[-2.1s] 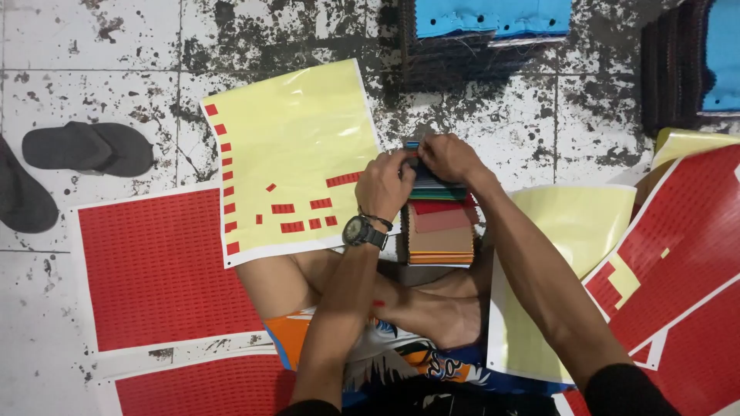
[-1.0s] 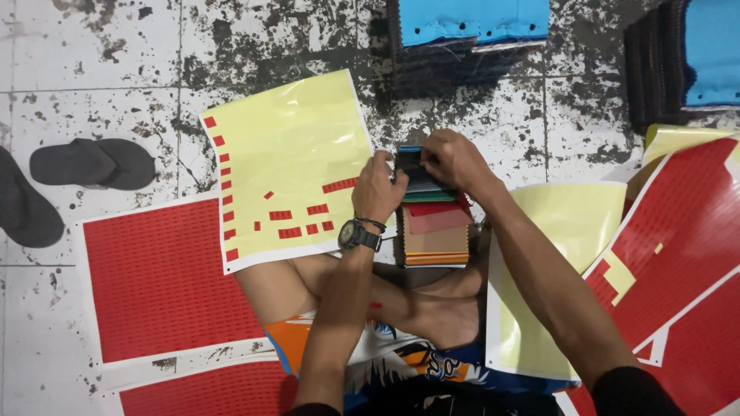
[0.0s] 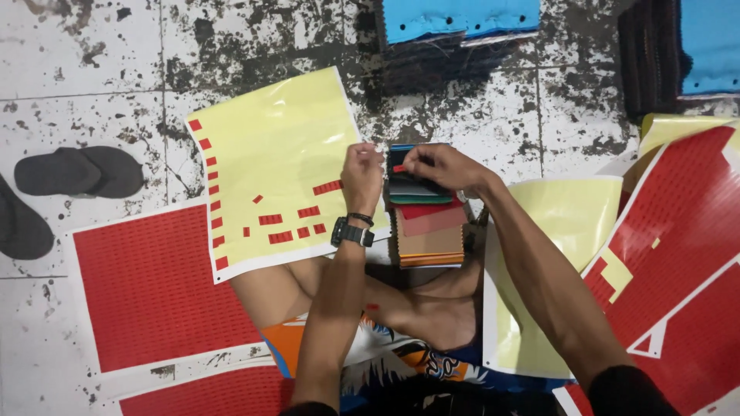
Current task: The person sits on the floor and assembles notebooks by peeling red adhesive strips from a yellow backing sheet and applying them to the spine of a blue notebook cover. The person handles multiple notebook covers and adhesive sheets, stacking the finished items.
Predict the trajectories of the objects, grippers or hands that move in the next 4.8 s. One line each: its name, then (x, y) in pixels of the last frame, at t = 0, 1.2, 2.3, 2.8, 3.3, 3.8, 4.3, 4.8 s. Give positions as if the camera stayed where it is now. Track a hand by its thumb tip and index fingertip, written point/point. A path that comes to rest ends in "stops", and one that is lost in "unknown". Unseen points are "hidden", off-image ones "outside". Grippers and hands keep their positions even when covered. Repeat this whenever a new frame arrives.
left hand: (376, 152)/(375, 150) (393, 171)/(396, 161) (377, 133)/(403, 123) (387, 162)/(385, 160) (389, 170)/(380, 161) (392, 172)/(397, 166) (393, 172)/(400, 160) (389, 171)/(392, 151)
right hand: (403, 168)/(404, 171) (417, 157)/(419, 150) (400, 192)/(400, 189) (414, 164)/(409, 164) (408, 160)/(407, 160) (407, 160)/(408, 162) (422, 159)/(420, 154) (419, 160)/(418, 150)

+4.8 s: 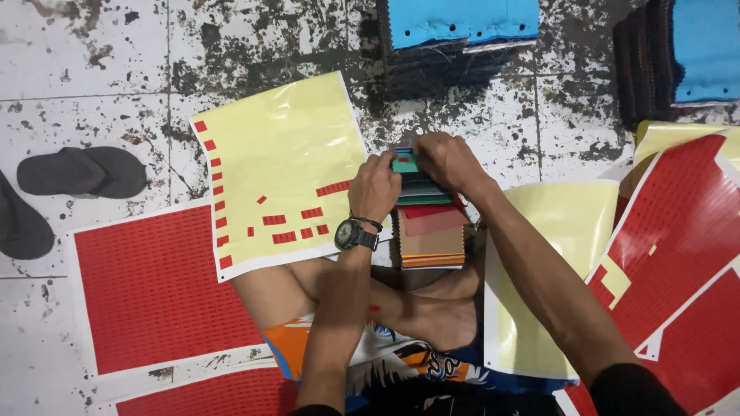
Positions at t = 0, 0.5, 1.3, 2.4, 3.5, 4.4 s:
blue-covered fabric swatch bundle: (429, 213) (429, 210) (427, 208) (424, 208) (432, 236) (433, 188)
left hand: (392, 174)/(395, 155) (399, 173)/(406, 172) (399, 190)/(399, 153) (416, 185)/(412, 146) (429, 229)/(448, 205) (421, 159)/(437, 149)
right hand: (421, 164)/(420, 154) (431, 203)/(417, 170) (440, 194)/(416, 156) (429, 176)/(418, 149) (431, 239)/(424, 243) (436, 210)/(437, 209)

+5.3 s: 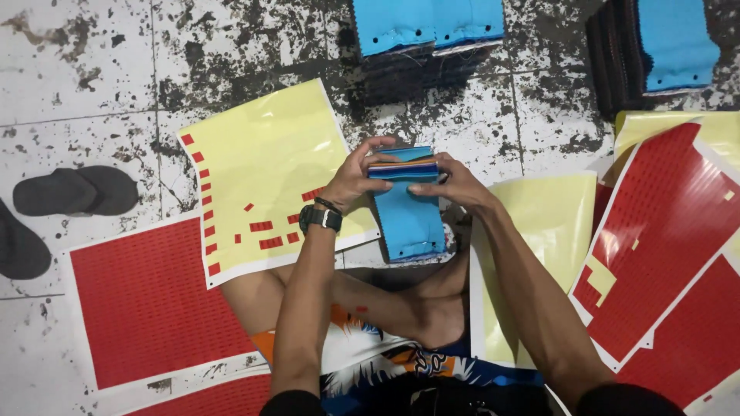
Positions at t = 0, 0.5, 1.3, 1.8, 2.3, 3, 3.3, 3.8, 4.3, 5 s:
blue-covered fabric swatch bundle: (402, 169) (419, 201) outside outside outside stops
blue-covered fabric swatch bundle: (676, 44) (676, 44) (676, 44) (676, 44) (676, 44) (676, 44) (663, 39) (690, 29) (685, 37) (539, 138)
left hand: (395, 189)/(393, 138) (413, 236)/(407, 195) (474, 22)/(439, 62) (454, 29)/(440, 54) (463, 90)/(445, 95) (631, 39)/(615, 11) (637, 40)/(605, 50) (655, 43)/(639, 63) (657, 77)/(593, 59) (518, 190)/(490, 143)
right hand: (408, 191)/(413, 169) (424, 165)/(428, 152) outside outside outside (683, 75)/(691, 69) (686, 66)/(684, 67) (725, 44)/(696, 64) (695, 15)/(656, 37) (555, 81)/(543, 85)

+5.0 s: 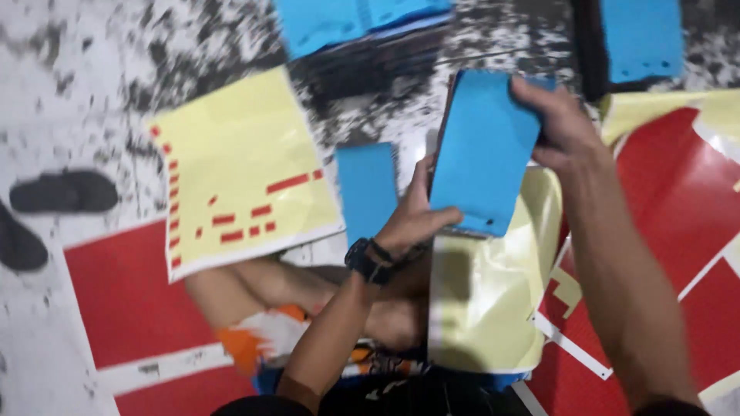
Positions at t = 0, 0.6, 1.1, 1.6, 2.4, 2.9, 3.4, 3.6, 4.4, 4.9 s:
blue-covered fabric swatch bundle: (486, 153) (365, 201) (354, 200) (359, 204) (376, 182) (376, 182) (376, 182) (376, 182) hidden hidden
blue-covered fabric swatch bundle: (642, 37) (642, 37) (642, 37) (642, 37) (642, 37) (631, 39) (609, 84) (603, 98) (350, 205) (343, 207)
left hand: (464, 209)/(444, 153) (369, 226)/(360, 211) (344, 231)/(336, 212) (350, 238)/(331, 210) (587, 82)/(565, 61) (599, 76)/(567, 57) (569, 110)/(558, 92) (563, 126)/(556, 99) (348, 244)/(329, 218) (325, 235)/(313, 207)
right hand: (512, 83)/(504, 85) (360, 140)/(377, 152) (357, 132)/(377, 139) (351, 148)/(373, 135) (662, 46)/(661, 81) (654, 69)/(648, 103) (637, 60)/(623, 67) (644, 51)/(623, 54) (339, 146)/(356, 153) (337, 141)/(373, 113)

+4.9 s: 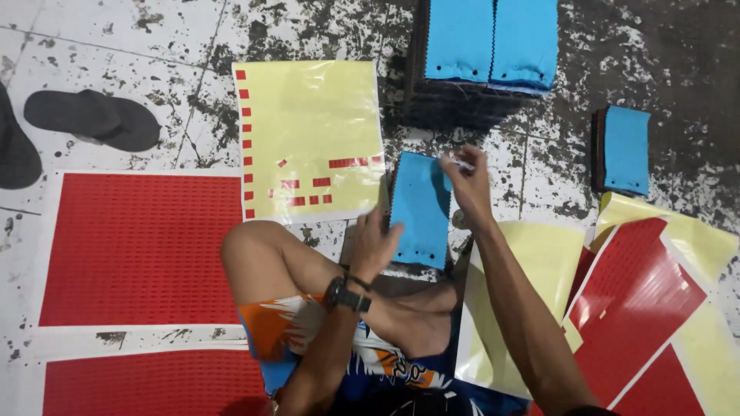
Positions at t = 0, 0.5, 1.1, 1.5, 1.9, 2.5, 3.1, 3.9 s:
blue-covered fabric swatch bundle: (421, 210) (425, 213) (399, 191) (399, 191) (399, 191) (399, 191) (399, 191) hidden
blue-covered fabric swatch bundle: (626, 150) (626, 150) (626, 150) (626, 150) (632, 153) (642, 144) (643, 169) (439, 235)
left hand: (406, 228)/(382, 206) (403, 181)/(399, 163) (474, 191)/(482, 168) (602, 203)/(580, 178) (616, 178)/(602, 179) (610, 163)/(604, 168) (615, 188)/(598, 176) (418, 267)/(410, 241)
right hand: (440, 153)/(463, 143) (473, 189)/(459, 183) (545, 170)/(550, 164) (632, 161)/(644, 158) (644, 129)/(632, 150) (689, 131)/(648, 149) (660, 131)/(626, 146) (442, 178)/(440, 175)

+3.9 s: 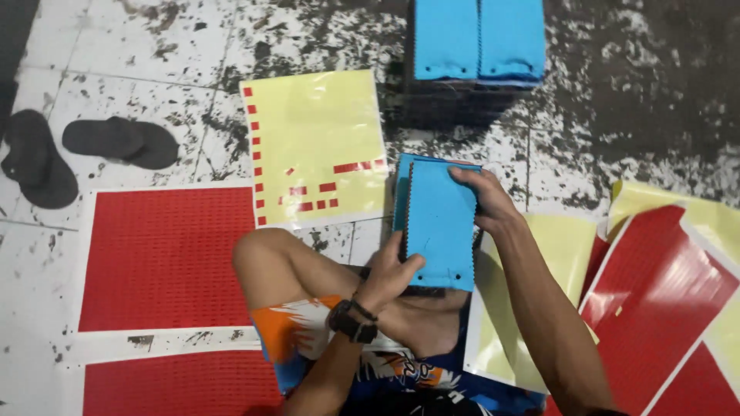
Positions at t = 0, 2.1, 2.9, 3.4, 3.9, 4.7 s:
blue-covered fabric swatch bundle: (442, 225) (426, 218) (427, 217) (424, 214) (446, 211) (446, 211)
curled yellow-backed red sticker sheet: (532, 300) (532, 300) (532, 300) (532, 300) (532, 300) (515, 284)
left hand: (424, 259)/(416, 235) (396, 179)/(398, 152) (411, 157)/(400, 154) (402, 155)/(408, 147) (431, 228)/(441, 245) (551, 350)/(573, 320)
right hand: (442, 170)/(441, 168) (472, 199)/(460, 188) (456, 162)/(454, 161) (456, 155)/(455, 153) (585, 260)/(584, 264) (557, 358)/(566, 333)

